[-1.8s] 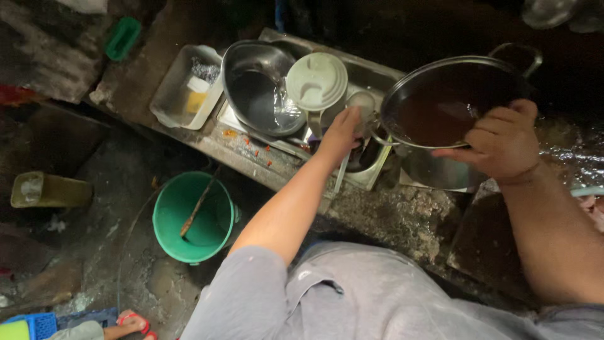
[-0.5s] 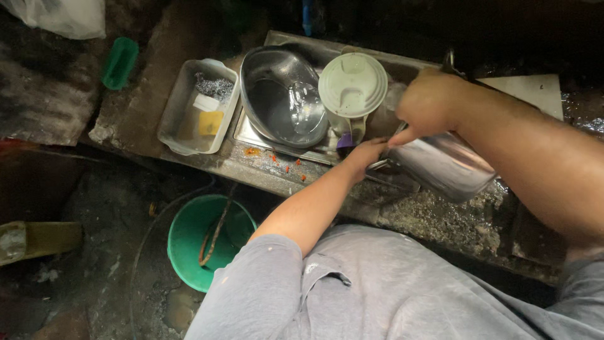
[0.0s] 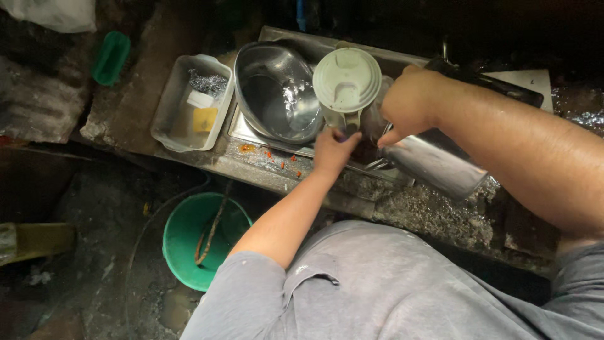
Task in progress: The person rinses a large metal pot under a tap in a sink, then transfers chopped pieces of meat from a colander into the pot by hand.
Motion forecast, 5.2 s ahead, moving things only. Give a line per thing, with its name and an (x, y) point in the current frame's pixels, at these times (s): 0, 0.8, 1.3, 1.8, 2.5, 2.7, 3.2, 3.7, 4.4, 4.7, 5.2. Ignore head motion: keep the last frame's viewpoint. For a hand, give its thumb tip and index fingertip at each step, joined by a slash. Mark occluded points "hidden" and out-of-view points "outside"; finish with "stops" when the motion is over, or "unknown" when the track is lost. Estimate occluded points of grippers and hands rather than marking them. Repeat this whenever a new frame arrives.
large steel pot with two handles: (444, 142) (518, 212) outside outside (579, 230) (578, 230) (575, 234) outside outside outside (596, 244)
plastic pitcher with pale lid: (346, 88) (337, 77) (465, 53) (602, 92) (593, 105) stops
steel mixing bowl: (277, 93) (277, 93) (277, 93) (277, 93) (280, 99) (279, 97) (259, 98) (424, 85) (479, 76) (502, 86) (532, 95)
left hand: (358, 137)/(340, 140) (347, 105)/(338, 105) (433, 105)/(416, 96) (569, 116)/(551, 97) (253, 115)/(240, 112) (250, 109)/(245, 106) (241, 101)/(239, 96) (343, 96)/(338, 82) (404, 96)/(399, 86) (428, 113)/(417, 105) (411, 137)/(400, 132)
right hand: (385, 148)/(408, 123) (480, 251)/(543, 257) (565, 312)/outside (569, 318)/outside (532, 282)/(595, 287) (534, 280)/(598, 285) (529, 287)/(595, 292) (547, 300)/outside (559, 319)/outside (563, 319)/outside (548, 307)/outside

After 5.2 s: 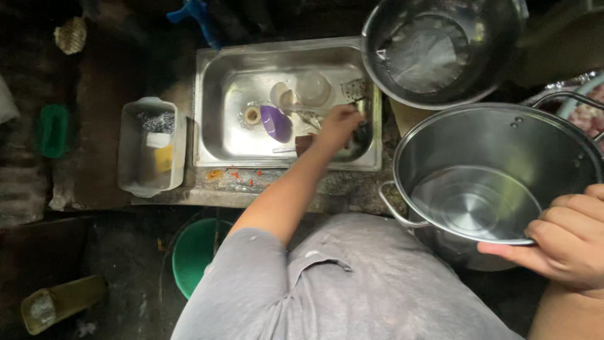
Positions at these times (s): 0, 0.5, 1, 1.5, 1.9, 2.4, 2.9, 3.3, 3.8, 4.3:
large steel pot with two handles: (495, 179) (503, 175) (364, 151) (245, 118) (239, 97) (274, 96) (283, 104) (283, 104) (282, 108) (268, 100)
purple plastic cup: (275, 123) (292, 119) (317, 91) stops
blue plastic tap handle: (187, 10) (187, 10) (187, 10) (187, 10) (187, 10) (187, 10) (215, 20) (226, 21) stops
left hand: (359, 116)/(352, 114) (308, 128)/(301, 125) (309, 125)/(309, 122) (222, 136)/(227, 134) (206, 100)/(205, 90) (249, 96)/(224, 83) (221, 56)/(218, 41) (277, 54)/(286, 69) (295, 66)/(296, 63) (266, 128)/(262, 125)
right hand: (486, 248)/(537, 236) (509, 252)/(558, 236) (389, 217)/(441, 190) (274, 157)/(290, 136) (278, 130)/(289, 118) (300, 127)/(314, 123) (257, 62)/(250, 76) (278, 50)/(269, 62) (306, 77)/(308, 61) (296, 80)/(291, 63)

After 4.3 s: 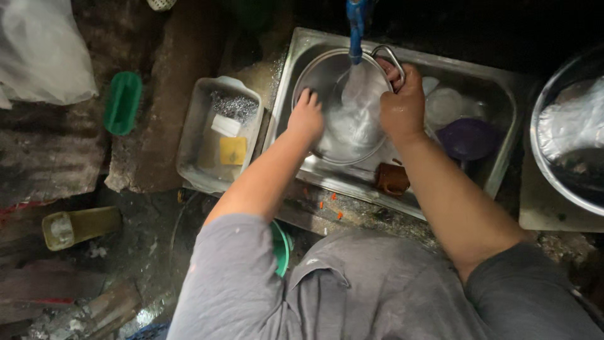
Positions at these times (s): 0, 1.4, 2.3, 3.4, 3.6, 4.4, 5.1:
large steel pot with two handles: (343, 107) (349, 108) (333, 139) (365, 126) (377, 117) (389, 134) (375, 161)
left hand: (322, 129)/(316, 122) (394, 76)/(387, 75) (341, 122)/(331, 117) (321, 104)/(309, 83) (332, 71)/(337, 72) (379, 121)/(378, 80) (311, 97)/(343, 123)
right hand: (387, 95)/(389, 75) (395, 97)/(403, 83) (343, 129)/(346, 124) (423, 107)/(409, 114) (443, 119)/(433, 115) (462, 139)/(443, 136) (428, 149)/(428, 152)

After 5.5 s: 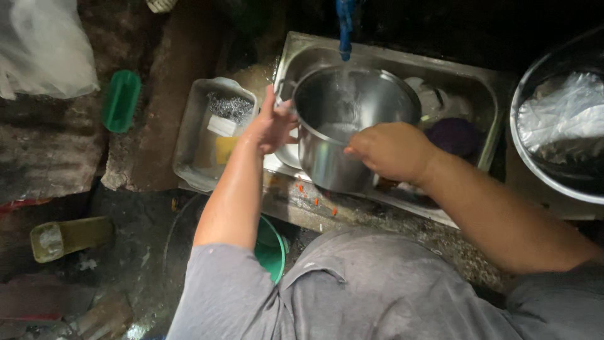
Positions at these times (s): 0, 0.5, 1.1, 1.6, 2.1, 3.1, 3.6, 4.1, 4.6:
large steel pot with two handles: (354, 125) (341, 108) (347, 108) (348, 103) (353, 109) (357, 103) (360, 102) (350, 104) (352, 105)
left hand: (268, 88)/(307, 105) (297, 123)/(293, 103) (342, 53)/(350, 53) (366, 52)/(367, 60) (327, 137)/(327, 127) (351, 111)/(343, 109) (343, 71)/(335, 76) (350, 124)/(350, 122) (343, 73)/(355, 79)
right hand: (362, 157)/(355, 154) (330, 80)/(335, 87) (377, 59)/(377, 47) (402, 80)/(411, 78) (405, 87)/(411, 87) (408, 83)/(417, 84) (407, 86)/(416, 85) (402, 86)/(421, 70) (342, 75)/(337, 78)

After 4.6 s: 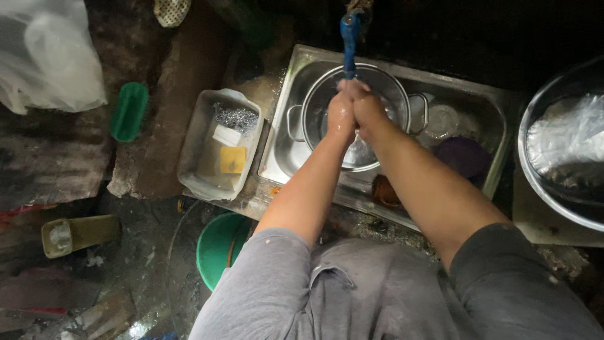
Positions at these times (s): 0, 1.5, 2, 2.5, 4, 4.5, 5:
large steel pot with two handles: (356, 117) (356, 117) (356, 117) (348, 115) (342, 112) (326, 133) (337, 117)
left hand: (347, 84)/(359, 90) (342, 77)/(352, 82) (360, 101)/(367, 88) (371, 105)/(358, 97) (343, 169)/(342, 167) (344, 151)/(329, 143) (358, 109)/(338, 95)
right hand: (346, 86)/(340, 88) (336, 86)/(333, 85) (366, 89)/(364, 84) (394, 116)/(409, 111) (388, 102)/(402, 88) (333, 87)/(343, 91) (362, 83)/(361, 96)

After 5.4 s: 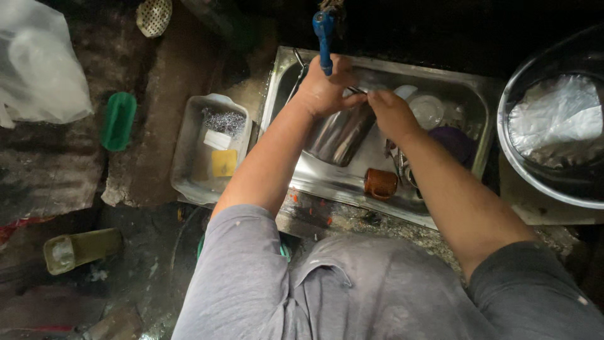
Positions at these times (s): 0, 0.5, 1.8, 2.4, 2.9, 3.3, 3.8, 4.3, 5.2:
large steel pot with two handles: (335, 118) (327, 121) (304, 151) (301, 155) (323, 169) (457, 183) outside outside outside
blue plastic tap handle: (323, 23) (323, 23) (315, 22) outside stops
left hand: (362, 99)/(354, 84) (365, 107)/(351, 95) (333, 108)/(299, 104) (331, 109)/(297, 107) (309, 94)/(296, 107) (415, 80)/(389, 97) (593, 116)/(554, 133) (512, 144)/(509, 144) (530, 139)/(531, 146)
right hand: (372, 94)/(368, 96) (376, 108)/(372, 109) (308, 53)/(303, 38) (344, 59)/(351, 29) (403, 176)/(408, 152) (538, 226)/(524, 181) outside outside outside

